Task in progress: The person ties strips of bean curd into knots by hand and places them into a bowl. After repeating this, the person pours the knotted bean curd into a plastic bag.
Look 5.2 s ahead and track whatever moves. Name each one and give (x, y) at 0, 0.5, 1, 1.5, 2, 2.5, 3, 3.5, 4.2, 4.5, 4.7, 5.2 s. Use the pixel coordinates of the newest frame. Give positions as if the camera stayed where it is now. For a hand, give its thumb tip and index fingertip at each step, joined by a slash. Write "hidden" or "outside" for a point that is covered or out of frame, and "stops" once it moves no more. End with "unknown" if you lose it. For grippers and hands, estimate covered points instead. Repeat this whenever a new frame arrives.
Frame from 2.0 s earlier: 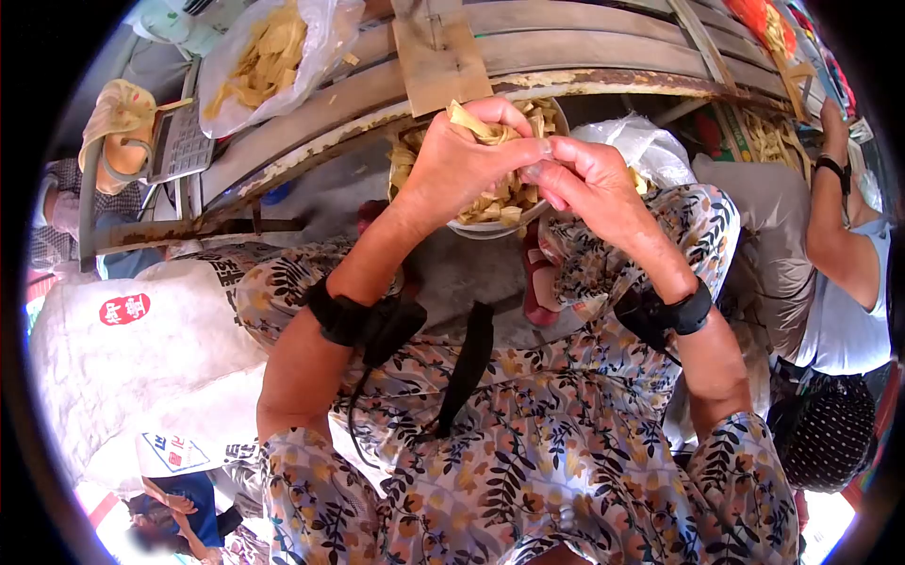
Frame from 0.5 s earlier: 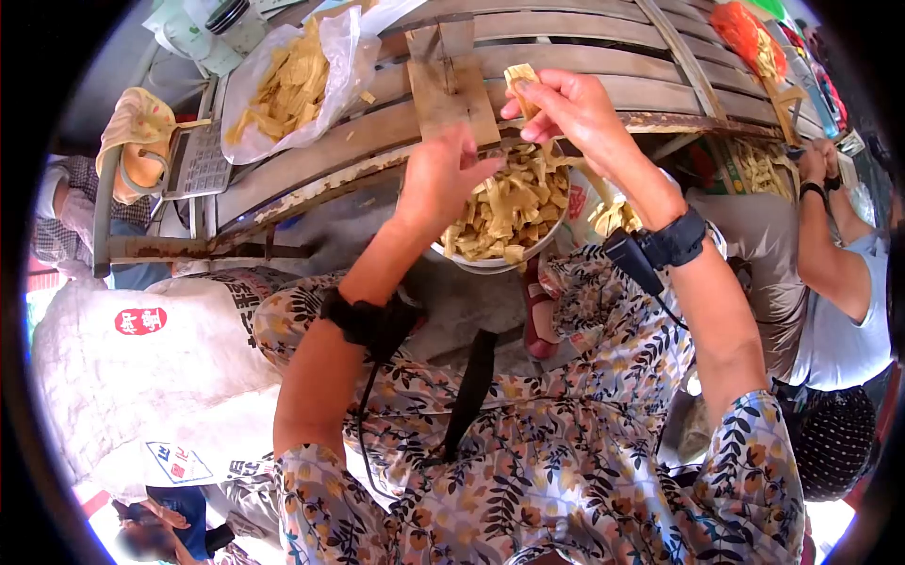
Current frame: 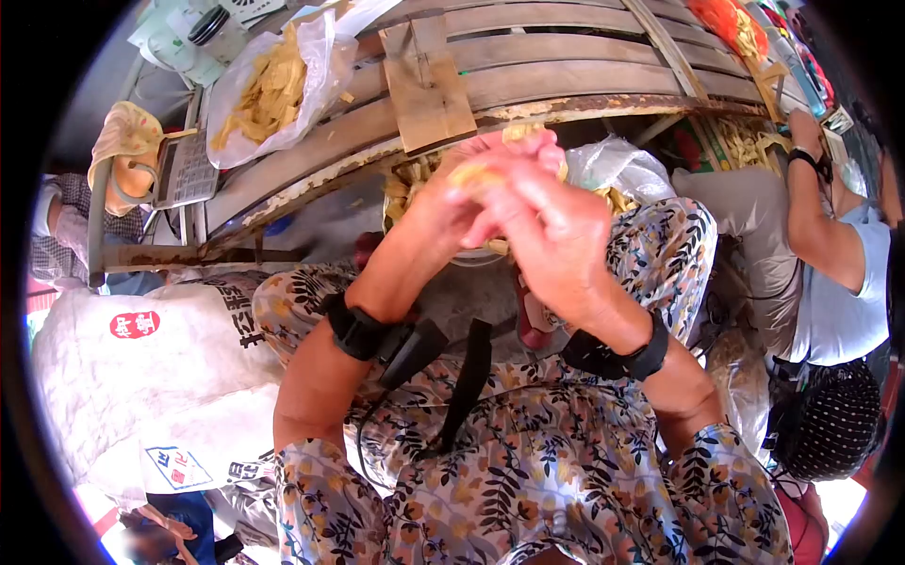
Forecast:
long yellow bean curd strip: (488, 167) (525, 187) (514, 171) (513, 174) (505, 166) (502, 166) (476, 149) (420, 60) (509, 83) (508, 108) (540, 145) (519, 195)
left hand: (535, 134)/(547, 144) (508, 171)/(533, 154) (505, 172)/(510, 155) (497, 179)/(494, 166) (490, 141)/(485, 169) (513, 168)/(522, 167) (452, 134)/(454, 133) (389, 58)/(391, 64) (491, 147)/(506, 190) (504, 123)/(536, 143) (560, 186)/(563, 187) (505, 183)/(525, 171)
right hand: (493, 185)/(469, 175) (539, 168)/(531, 186) (521, 179)/(516, 177) (529, 171)/(513, 172) (502, 177)/(508, 181) (539, 189)/(533, 192) (514, 160)/(514, 166) (453, 52)/(455, 50) (517, 89)/(510, 107) (524, 124)/(507, 136) (545, 140)/(553, 155) (531, 182)/(514, 203)

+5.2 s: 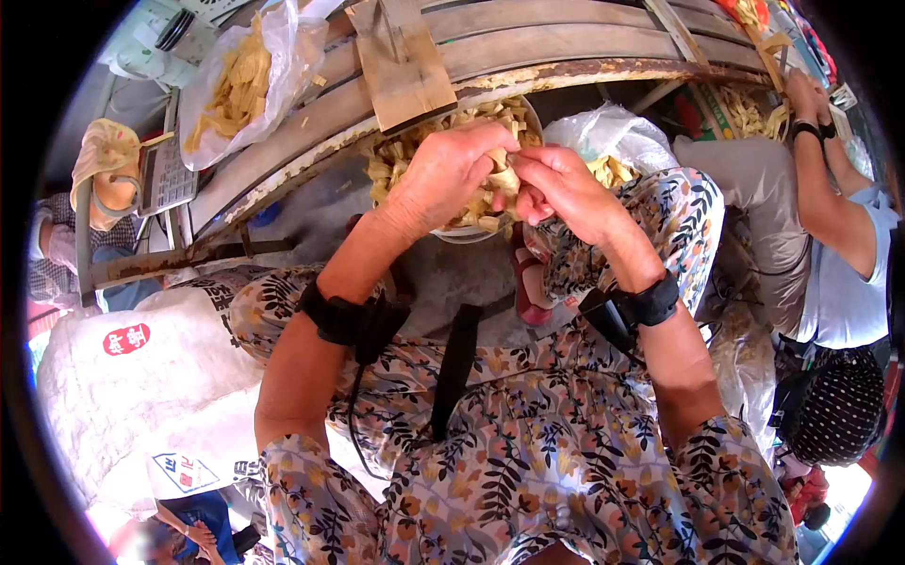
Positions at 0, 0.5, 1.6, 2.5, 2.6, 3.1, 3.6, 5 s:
long yellow bean curd strip: (502, 169) (497, 144) (503, 134) (383, 17) (384, 22) (471, 75) (429, 89) (505, 167)
left hand: (487, 157)/(507, 143) (487, 154)/(494, 134) (459, 122)/(480, 130) (354, 19)/(354, 23) (361, 25)/(360, 27) (435, 170)/(407, 163) (434, 109)/(481, 142) (491, 162)/(500, 151)
right hand: (514, 155)/(497, 178) (514, 150)/(504, 142) (532, 168)/(523, 165) (413, 12)/(418, 9) (413, 16)/(421, 12) (485, 85)/(492, 99) (440, 115)/(437, 129) (510, 176)/(512, 169)

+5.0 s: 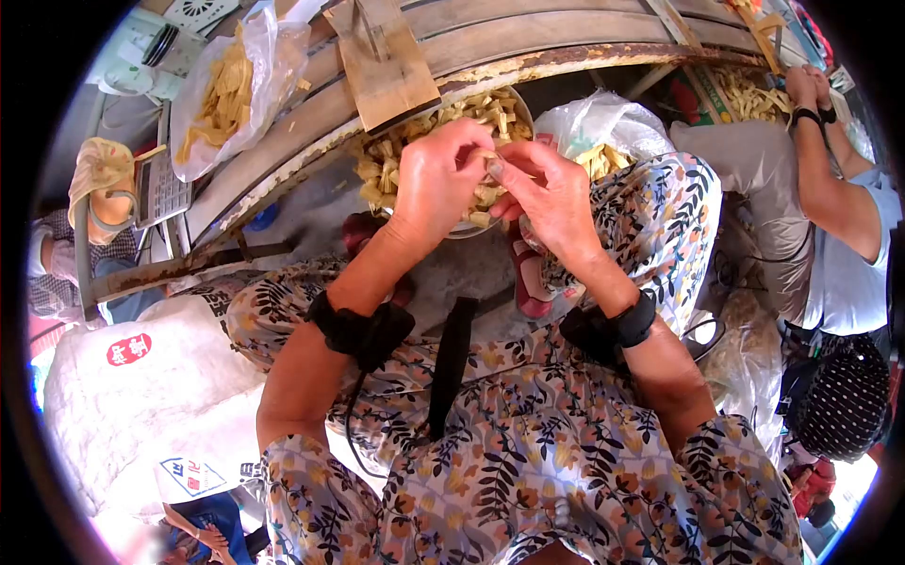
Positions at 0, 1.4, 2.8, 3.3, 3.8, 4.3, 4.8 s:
long yellow bean curd strip: (491, 160) (482, 159) (413, 22) (475, 52) (492, 49) (532, 177) (525, 183)
left hand: (477, 156)/(485, 144) (448, 114)/(419, 150) (335, 42)/(337, 46) (447, 140)/(418, 124) (463, 84)/(507, 108) (546, 192)/(551, 196) (505, 167)/(537, 147)
right hand: (495, 169)/(499, 161) (513, 191)/(517, 190) (426, 20)/(433, 19) (480, 63)/(474, 79) (489, 65)/(467, 64) (537, 151)/(542, 165) (541, 159)/(526, 185)

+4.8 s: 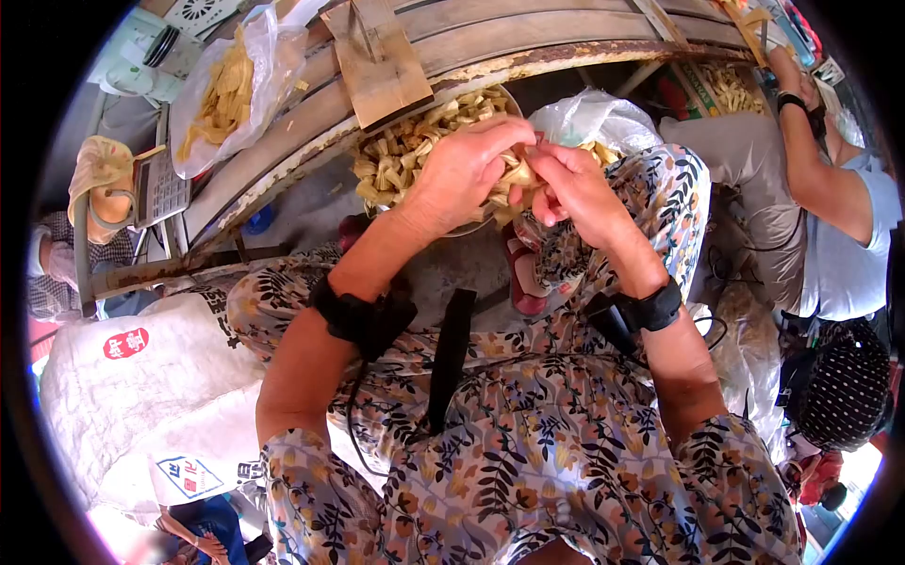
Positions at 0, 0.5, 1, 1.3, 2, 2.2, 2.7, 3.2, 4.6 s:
long yellow bean curd strip: (518, 174) (506, 164) (504, 178) (513, 164) (505, 135) (472, 133) (398, 60) (371, 38) (521, 161)
left hand: (498, 159)/(529, 138) (498, 160)/(506, 148) (482, 162)/(489, 148) (511, 179)/(496, 172) (455, 99)/(462, 139) (501, 128)/(512, 138) (364, 55)/(368, 56) (341, 42)/(341, 47) (518, 197)/(519, 195)
right hand: (532, 150)/(519, 176) (516, 172)/(514, 164) (524, 169)/(509, 168) (524, 150)/(507, 159) (550, 170)/(545, 170) (525, 157)/(517, 160) (454, 57)/(458, 68) (401, 21)/(410, 23) (528, 156)/(535, 168)

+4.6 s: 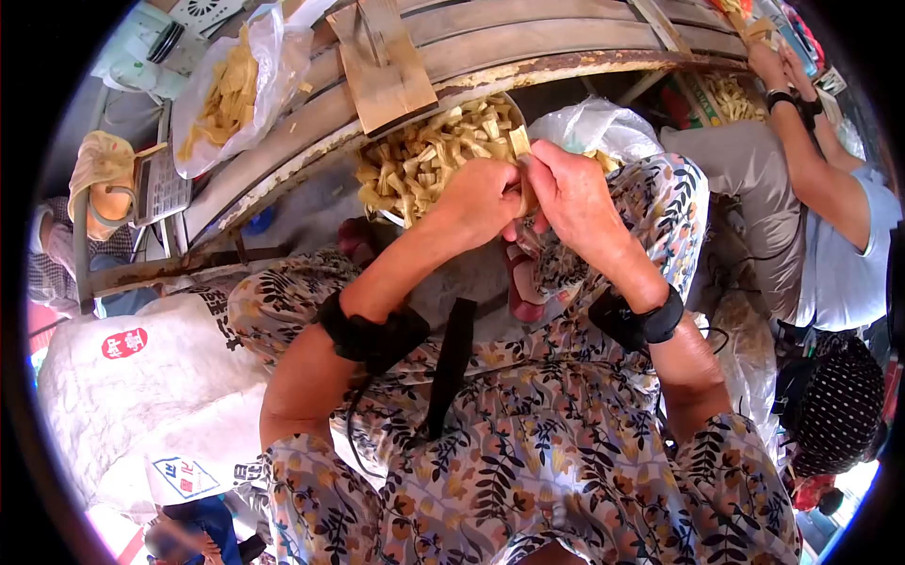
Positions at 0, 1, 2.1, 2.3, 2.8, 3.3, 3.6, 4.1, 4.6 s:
long yellow bean curd strip: (523, 169) (508, 155) (491, 139) (475, 162) (452, 148) (431, 155) (413, 143) (448, 134) (433, 142)
left hand: (520, 205)/(520, 203) (495, 172)/(504, 148) (475, 130)/(485, 135) (485, 142)/(476, 149) (389, 101)/(388, 114) (398, 124)/(412, 127) (430, 160)/(442, 160) (410, 151)/(431, 127) (422, 143)/(425, 124)
right hand: (531, 165)/(537, 177) (526, 164)/(514, 160) (530, 164)/(518, 175) (503, 167)/(495, 180) (521, 182)/(512, 166) (443, 149)/(413, 127) (431, 160)/(420, 151) (450, 146)/(459, 163) (443, 141)/(446, 135)

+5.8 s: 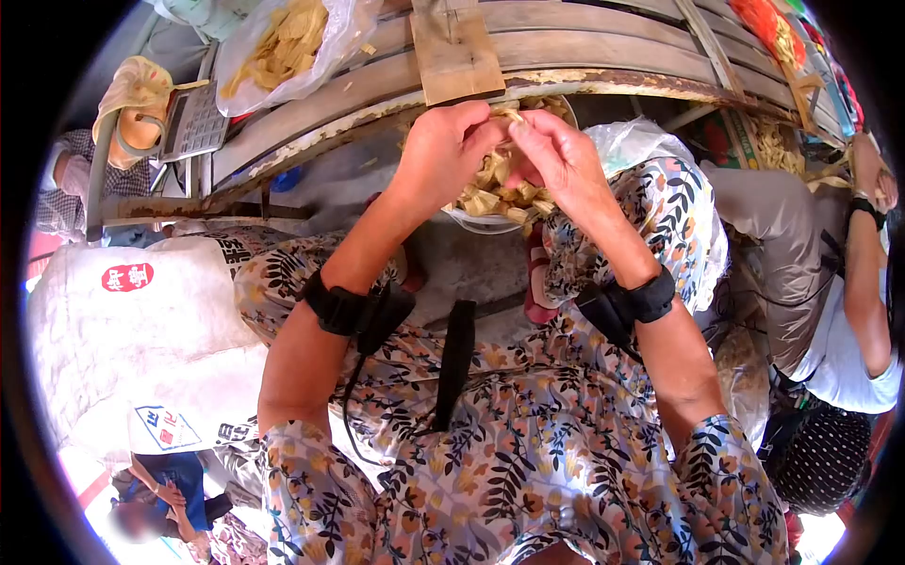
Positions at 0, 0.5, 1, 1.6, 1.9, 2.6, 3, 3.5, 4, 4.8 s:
long yellow bean curd strip: (506, 119) (534, 142) (528, 263) (477, 42) outside (546, 102) (523, 129) (536, 120) hidden hidden
short yellow bean curd knot: hidden hidden hidden hidden hidden (466, 102) (493, 154) hidden hidden hidden
left hand: (503, 127)/(484, 137) (496, 104)/(484, 128) (513, 269)/(500, 260) (443, 56)/(437, 57) (421, 5)/(416, 4) (459, 87)/(483, 102) (504, 166)/(498, 175) (499, 161)/(488, 120) (533, 147)/(507, 104) (520, 142)/(500, 106)
right hand: (512, 133)/(508, 137) (562, 173)/(553, 166) (551, 278)/(571, 272) (522, 36)/(506, 35) outside (544, 72)/(527, 87) (508, 146)/(509, 150) (536, 136)/(539, 114) (591, 119)/(577, 110) (587, 232)/(595, 227)

